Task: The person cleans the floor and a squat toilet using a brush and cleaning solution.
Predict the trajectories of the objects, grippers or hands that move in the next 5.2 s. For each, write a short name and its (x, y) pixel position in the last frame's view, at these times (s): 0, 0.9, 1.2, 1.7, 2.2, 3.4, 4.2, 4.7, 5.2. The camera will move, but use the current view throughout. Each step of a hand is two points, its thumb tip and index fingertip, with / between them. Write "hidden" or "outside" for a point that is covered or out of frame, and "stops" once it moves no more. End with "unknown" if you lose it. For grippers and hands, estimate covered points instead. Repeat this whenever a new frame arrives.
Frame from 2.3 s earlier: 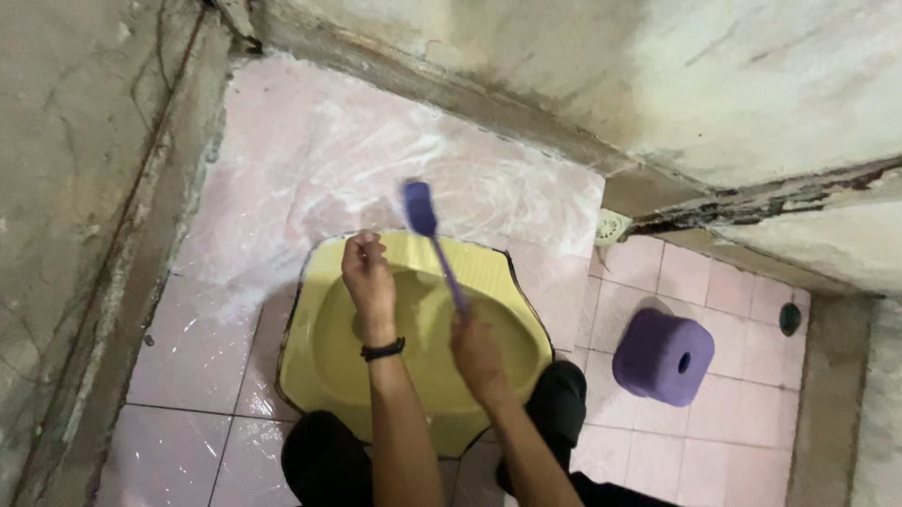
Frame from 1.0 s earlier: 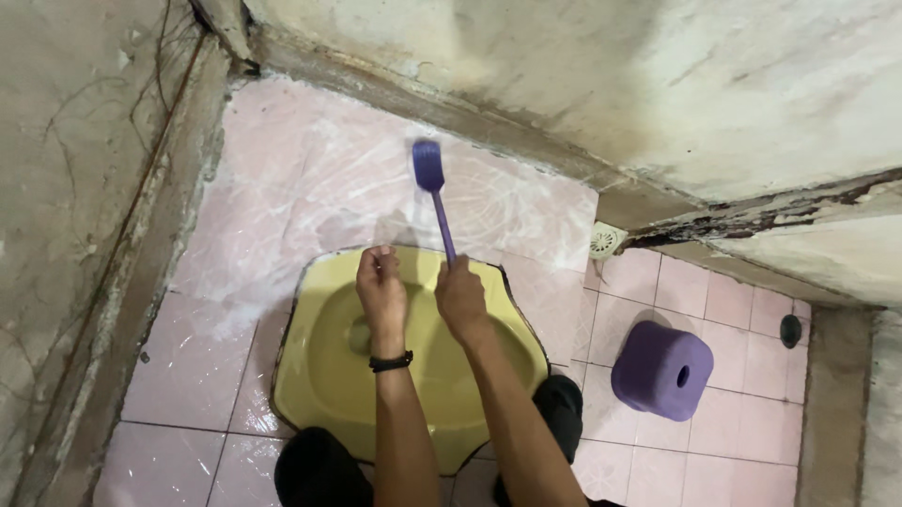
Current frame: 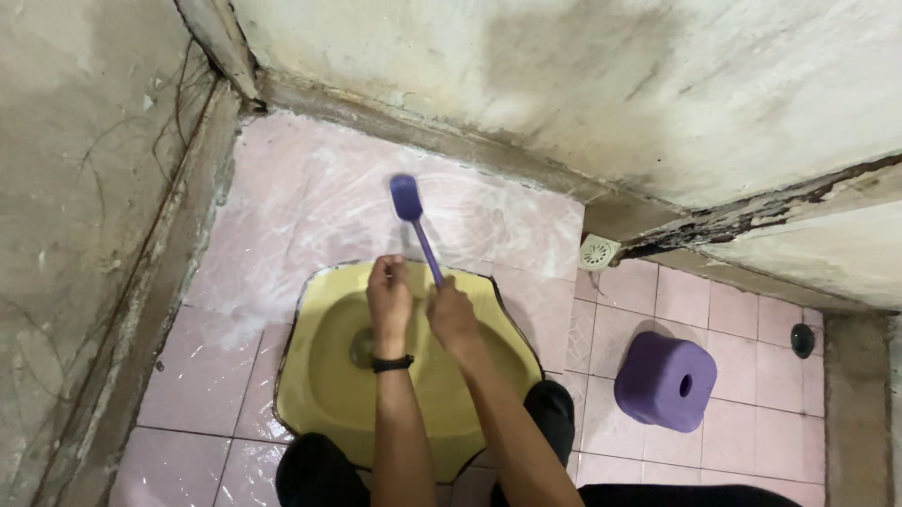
purple long-handled scrub brush: (424, 244) (433, 244) (432, 214) (433, 221) (435, 229) (430, 260) (434, 249) (438, 258) (431, 264)
left hand: (398, 257)/(403, 265) (384, 252)/(391, 260) (380, 253)/(387, 265) (369, 255)/(376, 262) (366, 251)/(374, 260) (368, 259)/(374, 259) stops
right hand: (438, 287)/(447, 288) (445, 290)/(456, 292) (434, 248)/(448, 251) (437, 255)/(448, 263) (440, 272)/(453, 272) (438, 311)/(450, 316) (434, 299)/(445, 303) (441, 311)/(452, 319) (434, 317)/(444, 325)

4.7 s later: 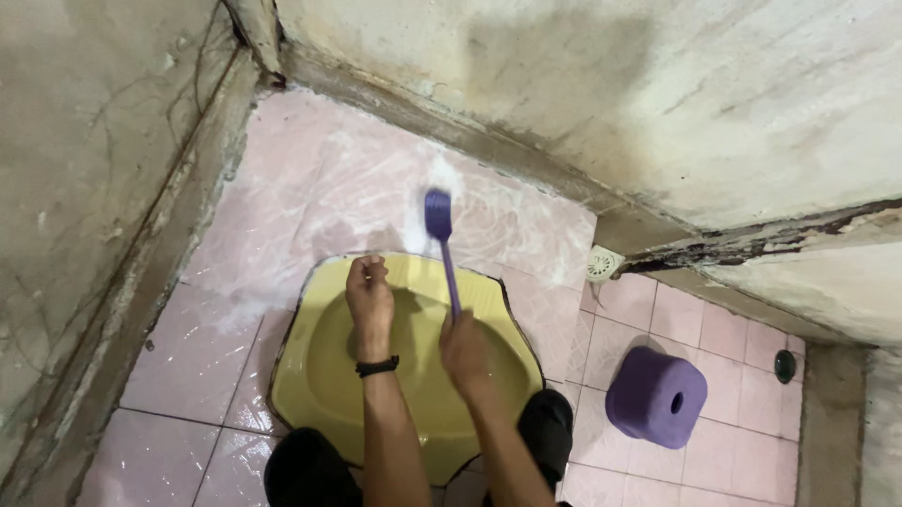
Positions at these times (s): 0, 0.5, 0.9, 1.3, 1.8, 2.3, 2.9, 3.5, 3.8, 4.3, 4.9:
purple long-handled scrub brush: (448, 262) (441, 268) (457, 245) (487, 231) (499, 243) (504, 257) (486, 300) (509, 281) (492, 292) (476, 270) (526, 247)
left hand: (376, 258)/(383, 265) (379, 259)/(384, 266) (382, 262)/(387, 265) (388, 266)/(392, 269) (395, 262)/(400, 268) (400, 262)/(404, 268) (402, 261)/(407, 265) (409, 260)/(414, 268) (404, 261)/(409, 266) (401, 260)/(407, 267) (397, 262)/(402, 268)
right hand: (448, 316)/(458, 326) (440, 323)/(449, 330) (456, 292)/(464, 300) (481, 273)/(489, 281) (491, 284)/(498, 293) (495, 294)/(503, 301) (481, 351)/(491, 354) (502, 322)/(511, 329) (483, 348)/(492, 355) (477, 323)/(486, 332) (515, 278)/(524, 284)

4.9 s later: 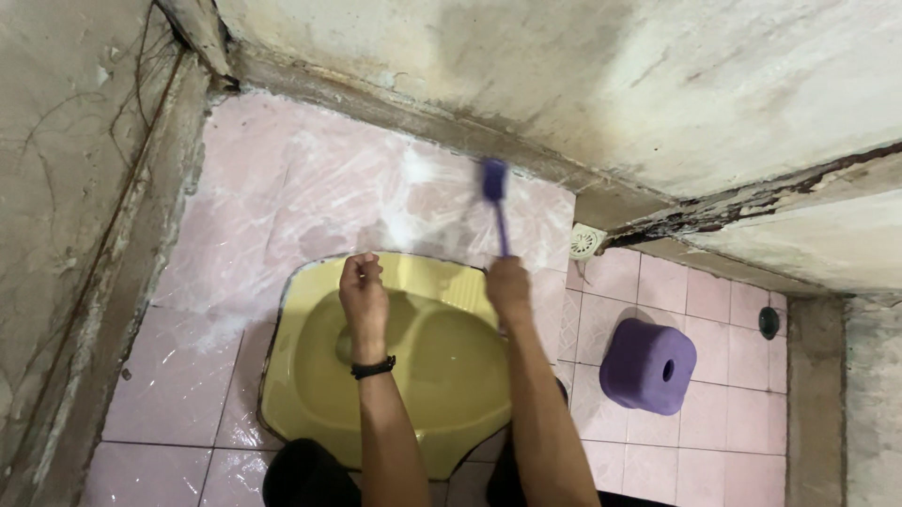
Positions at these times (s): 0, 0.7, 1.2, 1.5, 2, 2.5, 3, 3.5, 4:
purple long-handled scrub brush: (502, 230) (473, 223) (488, 228) (425, 212) (399, 209) (534, 246) (587, 267) (564, 279) (536, 275)
left hand: (370, 256)/(377, 262) (373, 256)/(377, 262) (364, 256)/(371, 261) (360, 254)/(367, 260) (356, 254)/(362, 260) (384, 259)/(390, 265) (409, 259)/(413, 263) (426, 257)/(429, 263) (437, 256)/(440, 261)
right hand: (493, 262)/(503, 267) (458, 246)/(462, 257) (479, 248)/(477, 263) (426, 242)/(433, 251) (408, 247)/(419, 253) (522, 272)/(524, 282) (574, 282)/(570, 301) (551, 303)/(553, 314) (526, 311)/(526, 324)

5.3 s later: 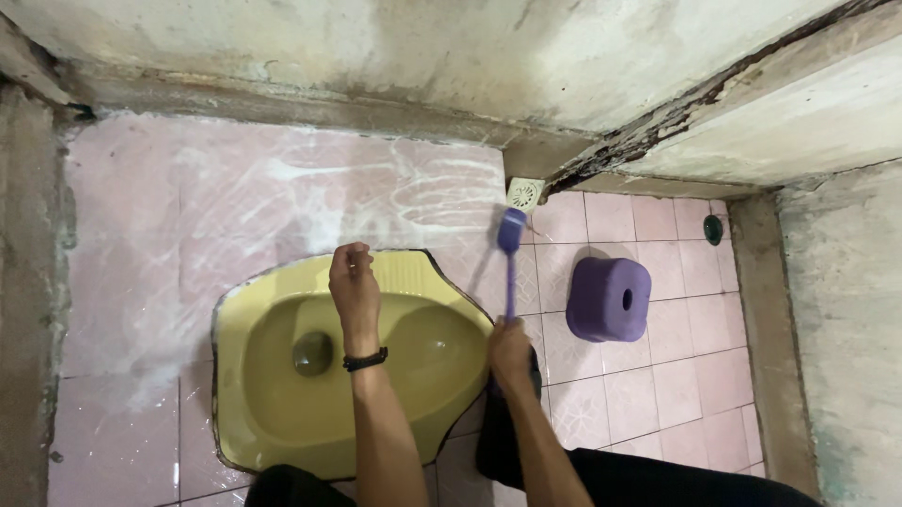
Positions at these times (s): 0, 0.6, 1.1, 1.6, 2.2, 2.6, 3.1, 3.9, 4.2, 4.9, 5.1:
purple long-handled scrub brush: (510, 283) (459, 266) (440, 262) (441, 263) (463, 249) (458, 247) (493, 245) (479, 257) (505, 212) (473, 272) (506, 226)
right hand: (496, 322)/(499, 331) (454, 316)/(462, 321) (442, 320)/(457, 304) (448, 308)/(458, 312) (469, 288)/(478, 292) (466, 294)/(477, 294) (488, 278)/(497, 286) (472, 296)/(480, 305) (493, 243)/(497, 258) (466, 313)/(477, 318) (495, 252)/(499, 266)

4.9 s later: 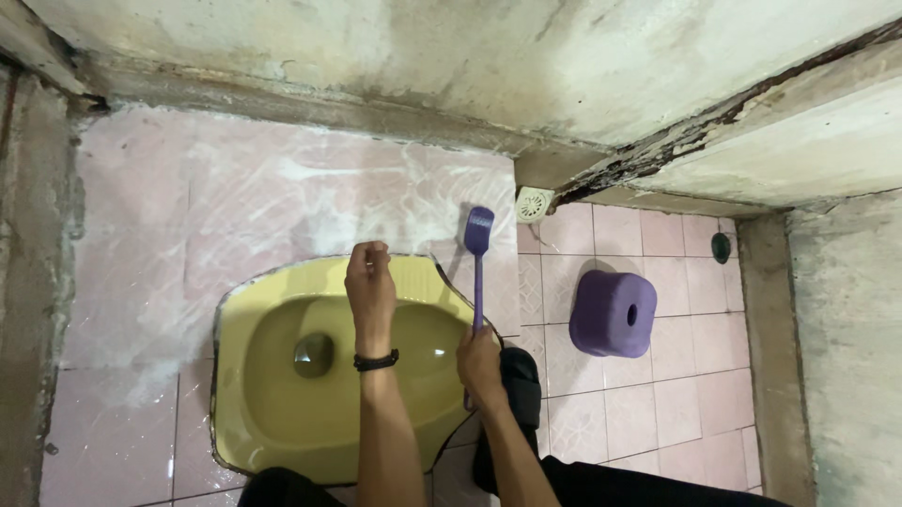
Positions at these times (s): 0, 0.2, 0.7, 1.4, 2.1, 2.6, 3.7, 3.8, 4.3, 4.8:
purple long-handled scrub brush: (478, 286) (514, 241) (523, 241) (498, 276) (516, 255) (518, 239) (465, 234) (467, 234) (422, 216) (415, 213)
left hand: (381, 246)/(385, 248) (381, 250)/(385, 251) (382, 249)/(386, 250) (383, 248)/(388, 251) (384, 251)/(387, 254) (384, 252)/(387, 257) (467, 276)/(463, 282) (472, 268)/(468, 273) (412, 245)/(394, 257) (405, 241)/(386, 266)
right hand: (469, 327)/(479, 332) (501, 267)/(505, 281) (513, 267)/(515, 283) (485, 314)/(491, 324) (500, 281)/(498, 298) (505, 264)/(505, 280) (475, 262)/(466, 279) (477, 265)/(472, 270) (522, 251)/(510, 255) (529, 239)/(516, 246)

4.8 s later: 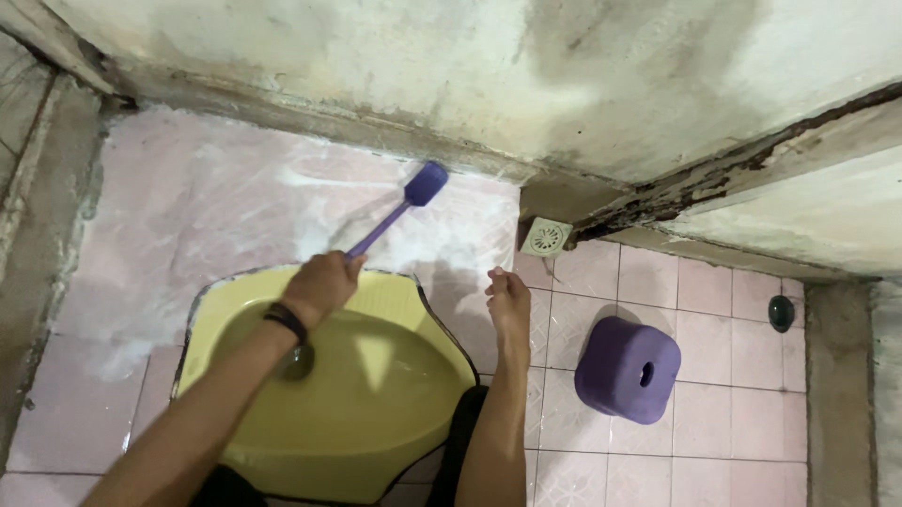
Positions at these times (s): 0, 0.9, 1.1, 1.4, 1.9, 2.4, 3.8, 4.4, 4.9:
purple long-handled scrub brush: (381, 230) (380, 267) (432, 300) (422, 309) (402, 302) (352, 295) (291, 305) (209, 290) (283, 282)
left hand: (363, 257)/(346, 279) (381, 320)/(382, 345) (421, 354)/(406, 372) (411, 364)/(403, 380) (392, 362)/(383, 370) (353, 363)/(346, 375) (300, 373)/(291, 384) (234, 342)/(251, 359) (285, 332)/(291, 349)
right hand: (497, 271)/(488, 276) (500, 259)/(487, 266) (493, 260)/(479, 268) (499, 267)/(490, 290) (529, 290)/(517, 315) (481, 278)/(468, 298) (372, 259)/(374, 287) (373, 253)/(375, 280) (365, 252)/(367, 277)

